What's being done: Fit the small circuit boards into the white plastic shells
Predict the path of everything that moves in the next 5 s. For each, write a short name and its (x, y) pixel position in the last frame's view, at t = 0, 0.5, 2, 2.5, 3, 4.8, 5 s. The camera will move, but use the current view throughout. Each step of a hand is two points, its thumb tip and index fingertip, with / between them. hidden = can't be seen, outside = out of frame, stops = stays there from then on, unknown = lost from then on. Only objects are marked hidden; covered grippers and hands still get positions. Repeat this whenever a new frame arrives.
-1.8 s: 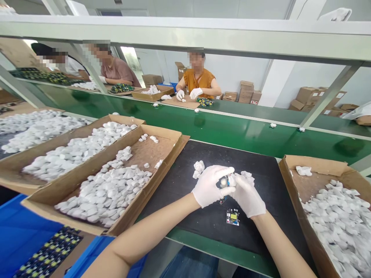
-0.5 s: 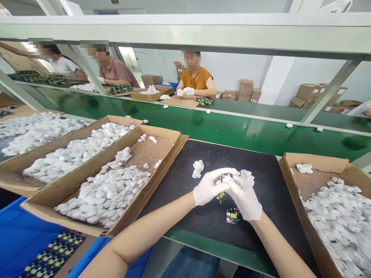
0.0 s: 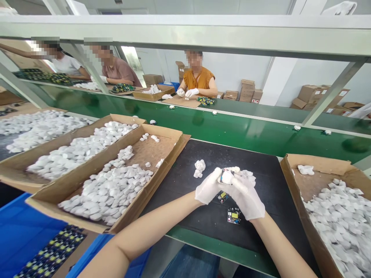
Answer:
small circuit board with white shell: (225, 178) (230, 182) (231, 182) (230, 186) (230, 182) (245, 144) (245, 144)
left hand: (221, 167)/(239, 171) (236, 192)/(234, 172) (238, 193)/(238, 172) (238, 195)/(239, 179) (236, 193)/(237, 176) (211, 163)/(210, 162) (214, 166)/(217, 161)
right hand: (229, 177)/(224, 171) (229, 179)/(228, 182) (233, 174)/(225, 182) (228, 179)/(222, 183) (229, 175)/(225, 175) unknown

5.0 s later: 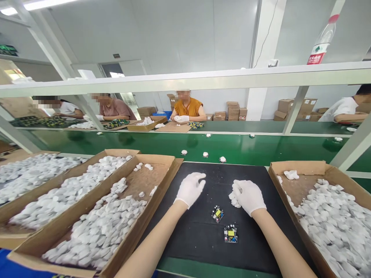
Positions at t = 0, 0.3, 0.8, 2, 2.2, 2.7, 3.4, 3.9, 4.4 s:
small clump of white plastic shells: (192, 188) (192, 188) (192, 188) (192, 188) (192, 188) (193, 185) (195, 180) (211, 189) (203, 185)
left hand: (205, 184)/(207, 178) (219, 199)/(224, 185) (220, 197)/(222, 193) (219, 192)/(221, 190) (217, 191)/(220, 187) unknown
right hand: (235, 186)/(232, 186) (227, 191)/(222, 182) (222, 193)/(219, 181) (229, 188)/(225, 181) (232, 183)/(228, 182) (219, 196)/(215, 190) (215, 193)/(215, 189) (217, 198)/(217, 194) (231, 180)/(231, 183)

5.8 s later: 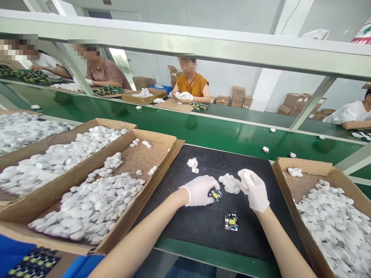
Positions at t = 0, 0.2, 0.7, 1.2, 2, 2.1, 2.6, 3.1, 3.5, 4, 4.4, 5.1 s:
small circuit board with yellow transformer: (216, 195) (219, 184) (223, 187) (221, 189) (224, 190) (221, 191) (221, 194) (222, 192) (224, 192) (223, 191) (220, 196) (224, 195)
left hand: (212, 199)/(219, 189) (216, 191)/(222, 182) (225, 194)/(229, 180) (229, 194)/(232, 185) (227, 193)/(227, 183) (227, 195)/(228, 186) (228, 196)/(228, 192) (228, 197)/(230, 185) (230, 199)/(230, 183) (228, 200)/(232, 182) (230, 211)/(226, 186) (232, 208)/(234, 186)
right hand: (243, 172)/(239, 173) (229, 183)/(224, 180) (224, 187)/(218, 185) (227, 184)/(219, 186) (219, 189)/(216, 184) (221, 188)/(217, 191) (226, 186)/(221, 193) (224, 186)/(215, 179) (222, 188)/(216, 181) (223, 187)/(216, 193) (221, 194)/(216, 208) (223, 189)/(222, 201)

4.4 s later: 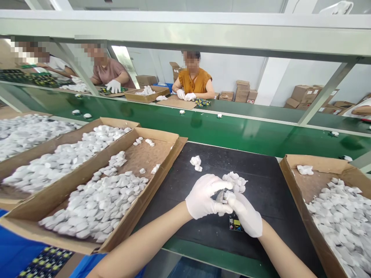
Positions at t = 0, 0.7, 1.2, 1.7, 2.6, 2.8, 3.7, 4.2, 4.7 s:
small circuit board with yellow transformer: (225, 198) (229, 197) (229, 194) (228, 193) (226, 195) (225, 192) (222, 192) (224, 196) (224, 195)
left hand: (235, 214)/(231, 187) (238, 210)/(239, 186) (236, 211)/(238, 182) (232, 209)/(242, 184) (231, 211)/(240, 183) (228, 196)/(238, 184) (234, 200)/(228, 183) (234, 199)/(235, 186) (234, 210)/(234, 188)
right hand: (226, 195)/(221, 210) (228, 190)/(227, 202) (233, 184)/(228, 202) (226, 187)/(230, 201) (226, 193)/(224, 200) (225, 191)/(225, 198) (224, 193)/(215, 197) (224, 193)/(218, 199) (234, 194)/(224, 199)

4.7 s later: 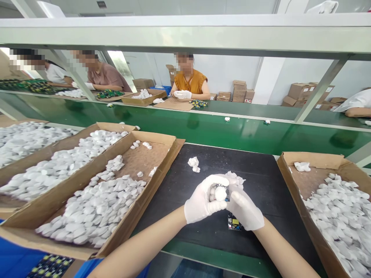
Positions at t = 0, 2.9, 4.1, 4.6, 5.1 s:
left hand: (229, 208)/(230, 187) (229, 193)/(233, 180) (229, 199)/(230, 183) (230, 198)/(231, 181) (227, 193)/(231, 177)
right hand: (229, 192)/(220, 198) (223, 185)/(221, 186) (220, 189)/(215, 186) (223, 189)/(217, 189) (230, 180)/(221, 181)

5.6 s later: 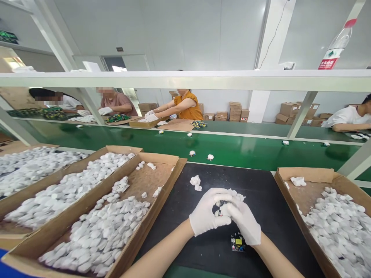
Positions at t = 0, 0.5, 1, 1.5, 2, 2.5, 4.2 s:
small circuit board with yellow transformer: (222, 209) (219, 211) (221, 208) (221, 205) (221, 205) (222, 203) (205, 163)
left hand: (230, 221)/(233, 200) (231, 218)/(234, 206) (229, 217)/(233, 203) (226, 210)/(231, 200) (230, 212)/(232, 199) (228, 211)/(228, 190) (211, 161)/(208, 158)
right hand: (223, 204)/(222, 210) (221, 206)/(218, 214) (220, 207)/(219, 209) (228, 200)/(221, 195) (226, 202)/(218, 196) (226, 201)/(222, 201) (244, 188)/(237, 189)

